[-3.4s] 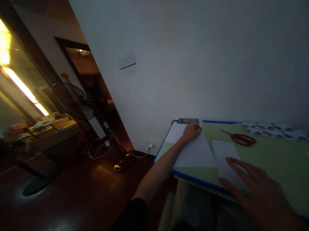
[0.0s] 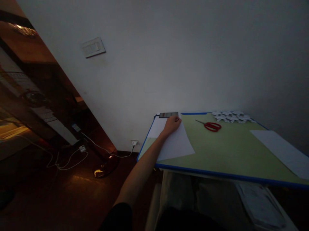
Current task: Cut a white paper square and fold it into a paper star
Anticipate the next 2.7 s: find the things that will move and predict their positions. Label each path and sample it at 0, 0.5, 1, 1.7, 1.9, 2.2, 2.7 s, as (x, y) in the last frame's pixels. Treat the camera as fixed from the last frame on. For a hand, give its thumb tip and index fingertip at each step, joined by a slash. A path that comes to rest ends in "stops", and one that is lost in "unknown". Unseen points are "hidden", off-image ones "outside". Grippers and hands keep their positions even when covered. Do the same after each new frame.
creased white paper square: hidden (179, 138) (194, 120) (197, 118) (195, 117) stops

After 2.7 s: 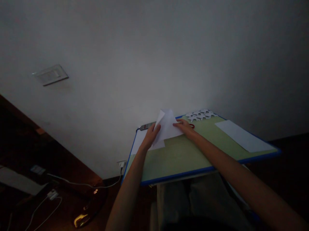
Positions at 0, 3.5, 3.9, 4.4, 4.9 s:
creased white paper square: (167, 126) (168, 129) (168, 126) (161, 128) (165, 134)
left hand: (161, 124)/(162, 125) (154, 124)/(155, 124) (146, 122)/(153, 125) (149, 122)/(151, 121) (156, 123)/(157, 122)
right hand: (174, 122)/(174, 121) (177, 120)/(176, 118) (178, 118)/(178, 115) (170, 124)/(169, 121) (169, 125)/(167, 124)

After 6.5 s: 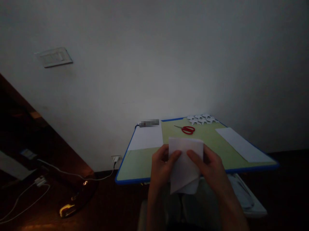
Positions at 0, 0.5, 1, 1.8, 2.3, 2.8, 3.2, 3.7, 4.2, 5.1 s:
creased white paper square: (185, 166) (185, 173) (188, 174) (188, 174) (187, 174) (187, 174) (187, 175) (187, 175) (184, 178) (184, 181)
left hand: (180, 150)/(177, 148) (178, 151)/(176, 148) (180, 152)/(178, 157) (178, 151)/(177, 152) (175, 148)/(177, 155) (177, 152)/(176, 154) (175, 151)/(176, 152) (174, 151)/(175, 154) (168, 150)/(170, 153) (169, 152)/(170, 157)
right hand: (187, 150)/(185, 147) (188, 154)/(189, 151) (193, 151)/(196, 157) (192, 152)/(197, 159) (192, 153)/(198, 160) (192, 153)/(199, 161) (192, 153)/(200, 162) (191, 155)/(199, 163) (198, 151)/(193, 158) (192, 157)/(194, 153)

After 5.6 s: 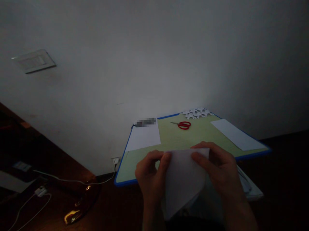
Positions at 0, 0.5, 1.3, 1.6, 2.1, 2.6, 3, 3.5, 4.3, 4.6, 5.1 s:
creased white paper square: (184, 180) (184, 179) (183, 176) (188, 183) (186, 179) (183, 178) (181, 177) (189, 158) (182, 156) (182, 156) (179, 154)
left hand: (167, 153)/(167, 159) (168, 153)/(168, 159) (166, 151)/(167, 154) (168, 151)/(170, 153) (166, 151)/(168, 153) (160, 150)/(161, 153) (157, 147)/(158, 149) (177, 154)/(174, 152) (168, 148)/(164, 144) (167, 148)/(163, 144) (164, 146)/(160, 143)
right hand: (190, 154)/(193, 151) (190, 154)/(192, 152) (196, 146)/(193, 148) (200, 142)/(199, 147) (195, 146)/(206, 163) (189, 152)/(198, 165) (187, 149)/(198, 165) (199, 142)/(206, 156) (188, 152)/(185, 149) (187, 150)/(188, 152) (191, 154)/(194, 158)

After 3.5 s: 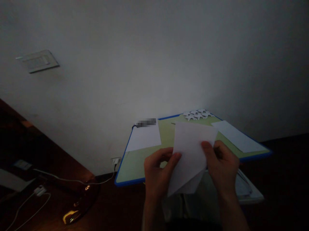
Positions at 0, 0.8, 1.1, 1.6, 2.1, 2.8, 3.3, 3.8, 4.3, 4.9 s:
creased white paper square: (191, 158) (184, 156) (184, 156) (182, 154) (191, 144) (194, 139) (202, 132) (200, 148) (209, 162) (201, 189)
left hand: (179, 154)/(177, 151) (171, 148)/(166, 144) (169, 147)/(165, 144) (166, 146)/(162, 143) (178, 153)/(171, 140) (177, 150)/(173, 143) (184, 153)/(174, 140) (171, 149)/(167, 149) (178, 155)/(179, 156) (184, 161)/(183, 159)
right hand: (201, 142)/(208, 157) (190, 152)/(187, 149) (189, 150)/(190, 152) (193, 154)/(196, 159) (199, 145)/(204, 151) (194, 146)/(195, 142) (193, 142)/(195, 137) (227, 137)/(253, 131) (220, 160)/(217, 145) (192, 159)/(188, 157)

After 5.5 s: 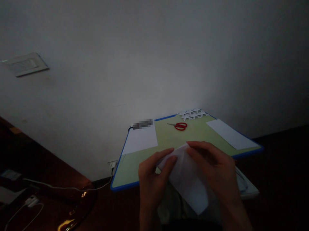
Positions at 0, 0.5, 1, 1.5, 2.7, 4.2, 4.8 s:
left hand: (174, 157)/(174, 151) (177, 158)/(176, 153) (173, 155)/(166, 146) (162, 150)/(166, 154) (165, 149)/(169, 158) (160, 147)/(160, 153) (166, 150)/(167, 155)
right hand: (187, 149)/(187, 147) (191, 148)/(192, 149) (191, 148)/(194, 150) (193, 145)/(194, 147) (201, 141)/(202, 144) (196, 146)/(195, 149) (202, 141)/(202, 144)

